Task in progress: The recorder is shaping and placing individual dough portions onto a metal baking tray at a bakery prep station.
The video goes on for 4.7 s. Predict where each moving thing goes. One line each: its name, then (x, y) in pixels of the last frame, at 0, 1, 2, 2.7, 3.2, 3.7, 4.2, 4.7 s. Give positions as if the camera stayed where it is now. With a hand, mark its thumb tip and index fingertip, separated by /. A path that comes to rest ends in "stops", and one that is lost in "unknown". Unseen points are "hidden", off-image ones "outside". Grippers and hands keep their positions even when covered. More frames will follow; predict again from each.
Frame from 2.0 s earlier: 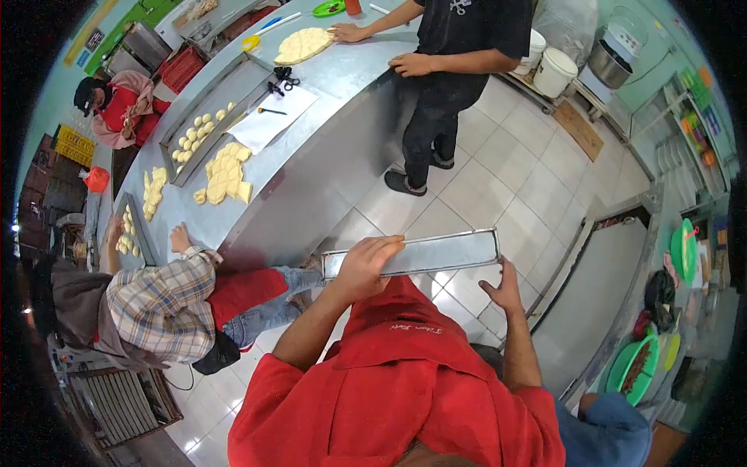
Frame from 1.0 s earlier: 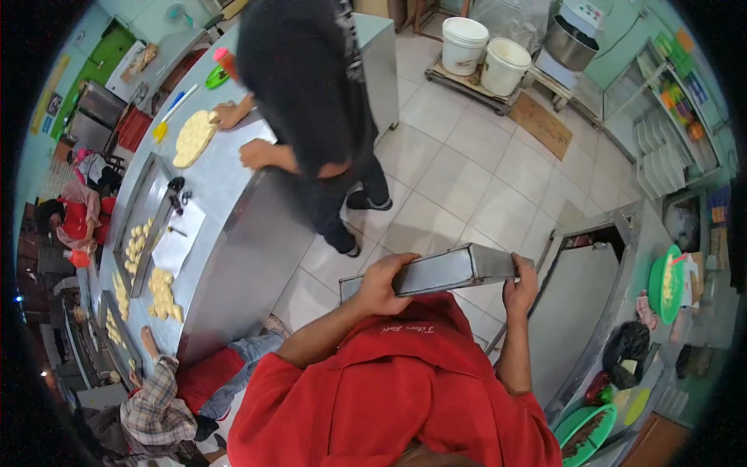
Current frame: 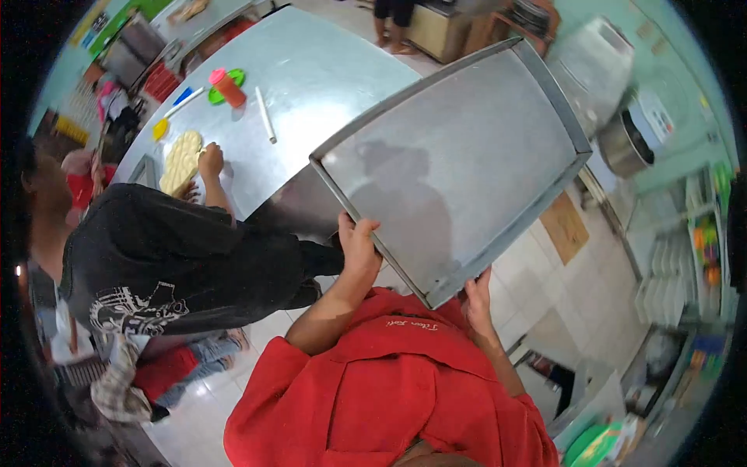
metal baking tray: (449, 169) (344, 95) (308, 74) (291, 71) (287, 61) stops
left hand: (375, 222)/(362, 203) (378, 227)/(372, 230) (372, 233)/(372, 239) (348, 197)/(359, 199) (327, 154)/(324, 154) (226, 134)/(225, 134) (194, 194)/(190, 180) (190, 194)/(188, 186)
right hand: (465, 277)/(480, 252) (430, 125)/(418, 105) (376, 63)/(371, 55) (366, 52)/(361, 57) (354, 81)/(357, 63) (376, 75)/(378, 72) (376, 101)/(374, 92) (373, 100)/(373, 92)

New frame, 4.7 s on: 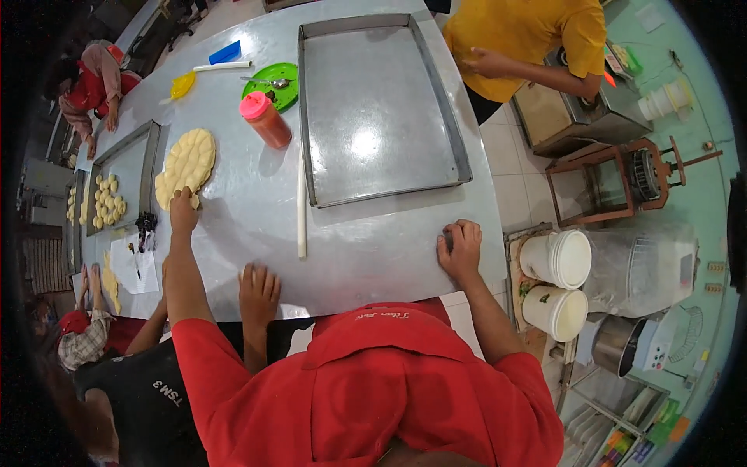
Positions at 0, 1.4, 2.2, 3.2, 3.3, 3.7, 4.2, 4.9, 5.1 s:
dough portion: (187, 201) (400, 297) (368, 272) (341, 264) (370, 268) (349, 285) (356, 279) (367, 245) (395, 270)
dough portion: hidden (421, 287) (419, 252) (426, 233) (414, 254) (436, 239) (451, 239) (420, 231) (432, 259)
left hand: (190, 205)/(189, 194) (408, 296)/(398, 286) (382, 257)/(378, 256) (350, 252)/(347, 251) (378, 257)/(375, 256) (356, 276)/(349, 271) (357, 278)/(353, 270) (379, 238)/(372, 224) (401, 262)/(401, 247)
right hand: (441, 239)/(447, 229) (419, 303)/(405, 278) (399, 258)/(405, 247) (408, 236)/(411, 233) (398, 259)/(400, 255) (423, 242)/(426, 234) (439, 242)/(441, 235) (406, 238)/(407, 229) (420, 264)/(416, 252)

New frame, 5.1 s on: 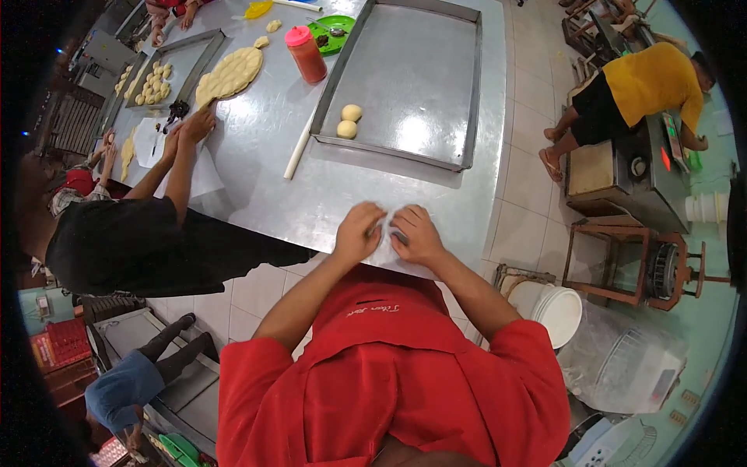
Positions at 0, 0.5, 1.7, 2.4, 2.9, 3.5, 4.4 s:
dough portion: (366, 230) (352, 219) (370, 129) stops
dough portion: (405, 235) (369, 215) (374, 113) stops
dough portion: hidden hidden hidden hidden hidden (249, 112) (363, 227)
dough portion: hidden hidden hidden hidden (240, 92) (260, 147) (315, 198)
dough portion: hidden hidden hidden hidden hidden (250, 133) (337, 212)
left hand: (377, 227)/(382, 211) (358, 231)/(345, 198) (266, 104)/(261, 100) (243, 90)/(250, 76) (237, 101)/(243, 92) (243, 123)/(243, 113) (318, 193)/(305, 188)
right hand: (394, 237)/(394, 223) (366, 224)/(357, 203) (362, 229)/(362, 211) (356, 225)/(362, 210) (356, 218)/(361, 203) (363, 224)/(365, 213) (380, 240)/(379, 243)

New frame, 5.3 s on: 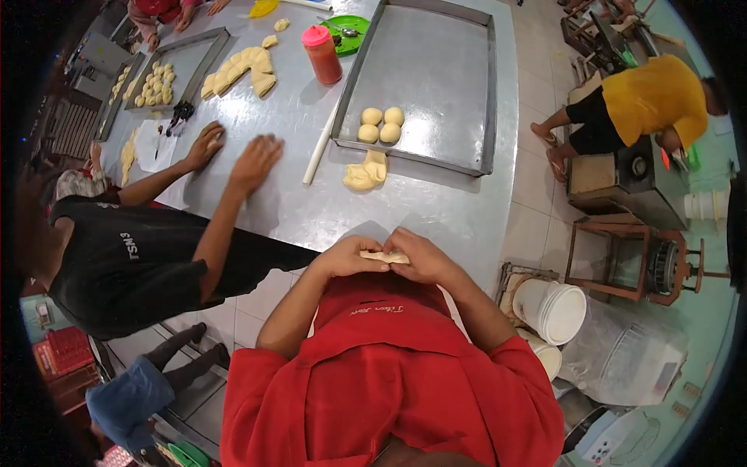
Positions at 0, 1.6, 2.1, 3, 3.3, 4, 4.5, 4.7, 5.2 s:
dough portion: (372, 255) (322, 246) (339, 252) (377, 220) (365, 252) (379, 207) (434, 146) stops
dough portion: (396, 257) (444, 252) (441, 254) (411, 225) (440, 250) (394, 209) (434, 131) stops
dough portion: (358, 177) (358, 177) (358, 177) (358, 177) (358, 177) (358, 177) (358, 177) (358, 177) (367, 205)
dough portion: (375, 167) (375, 167) (375, 167) (375, 167) (375, 167) (375, 167) (375, 167) (375, 167) (385, 205)
left hand: (382, 270)/(385, 257) (337, 247)/(339, 238) (346, 254)/(344, 245) (387, 216)/(386, 209) (368, 258)/(370, 241) (338, 247)/(318, 216) (332, 241)/(319, 213) (347, 229)/(332, 200) (369, 216)/(373, 184)
right hand: (393, 264)/(387, 244) (434, 254)/(441, 249) (431, 254)/(436, 248) (401, 228)/(404, 219) (427, 251)/(424, 235) (389, 214)/(380, 200) (424, 147)/(448, 134) (401, 186)/(412, 164) (388, 217)/(381, 191)

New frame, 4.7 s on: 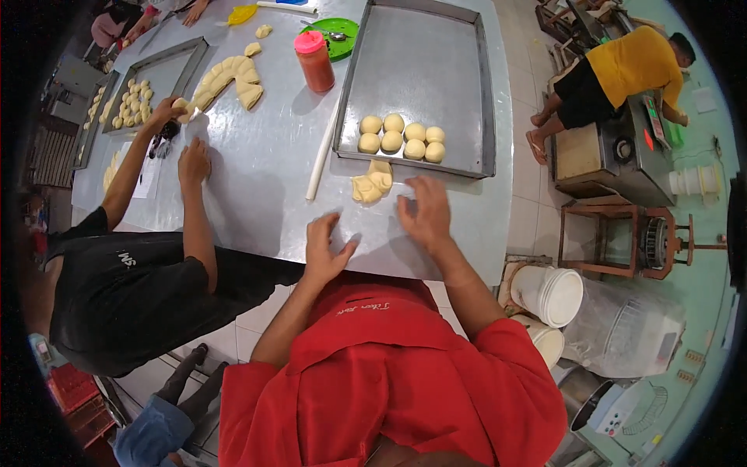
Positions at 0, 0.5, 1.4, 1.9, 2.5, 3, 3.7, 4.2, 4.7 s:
dough portion: (365, 189) (375, 216) (348, 238) stops
dough portion: (379, 176) (392, 215) (446, 232) stops
left hand: (353, 240)/(336, 212) (375, 226)/(376, 193) (347, 249)/(344, 233) stops
right hand: (406, 193)/(415, 171) (394, 225)/(385, 200) (456, 187)/(469, 161) (448, 183)/(468, 158) (515, 184)/(514, 169) (476, 157)/(473, 148) (472, 150)/(477, 135) (482, 150)/(486, 130) (515, 258)/(521, 248)

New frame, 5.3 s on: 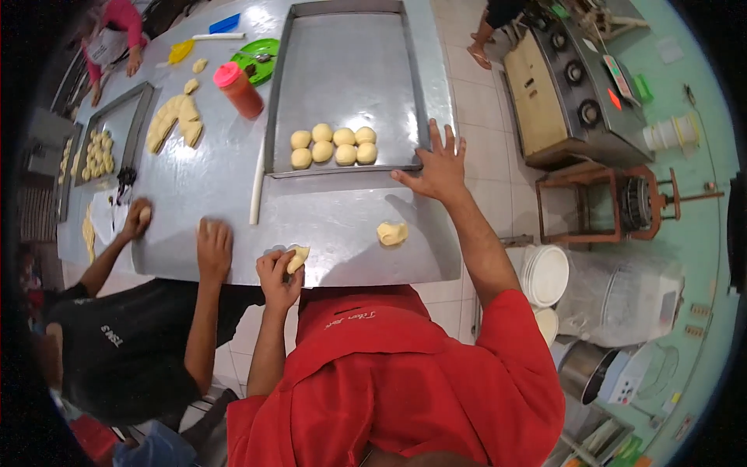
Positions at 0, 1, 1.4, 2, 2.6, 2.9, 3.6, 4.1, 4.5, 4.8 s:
dough portion: (296, 258) (298, 257) (298, 257) (295, 256) (294, 255) (294, 257) (288, 271) (302, 275) (311, 247) (306, 273)
dough portion: (392, 233) (392, 233) (392, 233) (392, 233) (392, 233) (392, 233) (413, 252) (400, 259) (376, 229) (405, 251)
left hand: (298, 268)/(292, 253) (300, 268)/(294, 253) (299, 269)/(294, 253) (299, 271)/(292, 254) (301, 268)/(286, 246) (304, 278)/(288, 257) (299, 266)/(293, 260) (318, 263)/(313, 260) (323, 242)/(319, 242) (315, 275)/(312, 264)
right hand: (397, 177)/(421, 154) (398, 171)/(424, 139) (495, 161)/(489, 146) (476, 285)/(484, 276) (465, 197)/(460, 199) (487, 201)/(486, 194) (392, 251)/(398, 244) (381, 257)/(385, 252) (358, 235)/(365, 230) (396, 259)/(397, 253)

